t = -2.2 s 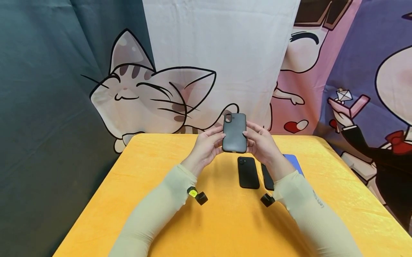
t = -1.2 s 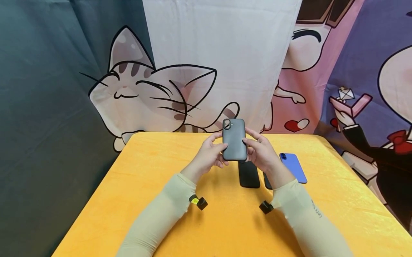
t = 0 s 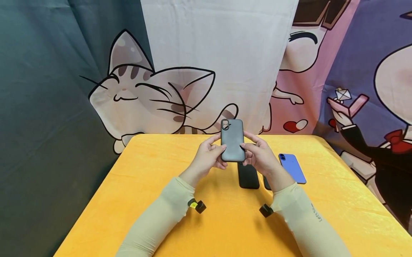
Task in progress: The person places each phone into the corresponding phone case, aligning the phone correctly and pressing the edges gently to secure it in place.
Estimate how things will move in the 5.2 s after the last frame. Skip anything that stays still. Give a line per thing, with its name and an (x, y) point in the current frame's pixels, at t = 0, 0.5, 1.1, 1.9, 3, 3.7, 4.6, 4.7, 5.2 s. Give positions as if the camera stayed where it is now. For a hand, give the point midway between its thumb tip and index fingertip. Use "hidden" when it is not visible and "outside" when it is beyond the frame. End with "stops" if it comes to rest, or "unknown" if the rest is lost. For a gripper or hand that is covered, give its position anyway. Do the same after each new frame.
right hand: (241, 137) (241, 136) (255, 132) (296, 144) (296, 169) (292, 170) unknown

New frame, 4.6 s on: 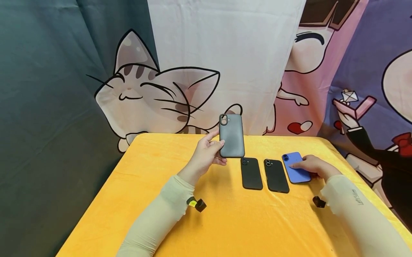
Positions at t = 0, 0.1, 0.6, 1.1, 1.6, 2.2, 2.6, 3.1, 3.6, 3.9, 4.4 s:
blue phone: (297, 168) (297, 168) (296, 166) (298, 156) (287, 143) (259, 135) (249, 136) (248, 137) (236, 136) stops

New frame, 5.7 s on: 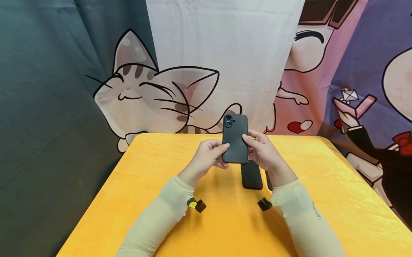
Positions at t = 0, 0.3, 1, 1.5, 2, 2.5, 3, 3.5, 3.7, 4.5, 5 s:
black phone case: (235, 138) (235, 139) (230, 134) (230, 134) (231, 134) (236, 138) (237, 137) (240, 132) stops
blue phone: (235, 138) (235, 139) (230, 134) (230, 134) (231, 134) (236, 138) (237, 137) (240, 132) stops
left hand: (229, 148) (229, 148) (222, 143) (223, 143) (224, 142) (228, 146) (228, 144) (235, 151) (235, 150) (233, 153) (231, 149)
right hand: (240, 133) (239, 133) (235, 143) (235, 143) (236, 143) (242, 138) (243, 137) (247, 132) (246, 132) (246, 136) (245, 137)

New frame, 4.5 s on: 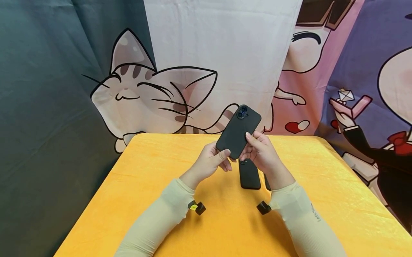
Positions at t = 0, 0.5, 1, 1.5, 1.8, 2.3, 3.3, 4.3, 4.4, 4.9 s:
left hand: (232, 153) (229, 149) (227, 148) (226, 148) (225, 145) (225, 139) (221, 137) stops
right hand: (245, 136) (243, 137) (251, 131) (254, 128) (254, 128) (251, 130) (252, 129) (251, 133) (252, 133) (256, 130)

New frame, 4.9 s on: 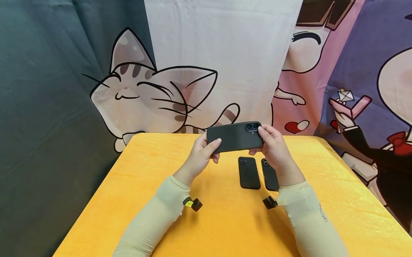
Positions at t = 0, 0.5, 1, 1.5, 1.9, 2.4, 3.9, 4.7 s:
black phone case: (235, 137) (234, 138) (234, 139) (236, 143) (237, 145) (236, 149) (236, 162) (234, 161)
blue phone: (235, 137) (234, 138) (234, 139) (236, 143) (237, 145) (236, 149) (236, 162) (234, 161)
left hand: (221, 138) (220, 139) (221, 138) (223, 142) (223, 143) (224, 146) (225, 151) (222, 136)
right hand: (256, 130) (255, 131) (257, 130) (258, 133) (256, 135) (248, 142) (238, 156) (234, 154)

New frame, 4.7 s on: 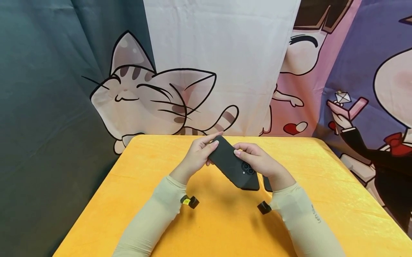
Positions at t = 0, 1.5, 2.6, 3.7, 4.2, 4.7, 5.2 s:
black phone case: (232, 162) (232, 144) (230, 144) (237, 153) (238, 157) (238, 156) (242, 146)
blue phone: (232, 162) (232, 144) (230, 144) (237, 153) (238, 157) (238, 156) (242, 146)
left hand: (221, 138) (224, 142) (225, 143) (232, 153) (233, 157) (234, 155) (239, 163)
right hand: (233, 155) (238, 141) (237, 141) (247, 138) (250, 138) (251, 138) (259, 131)

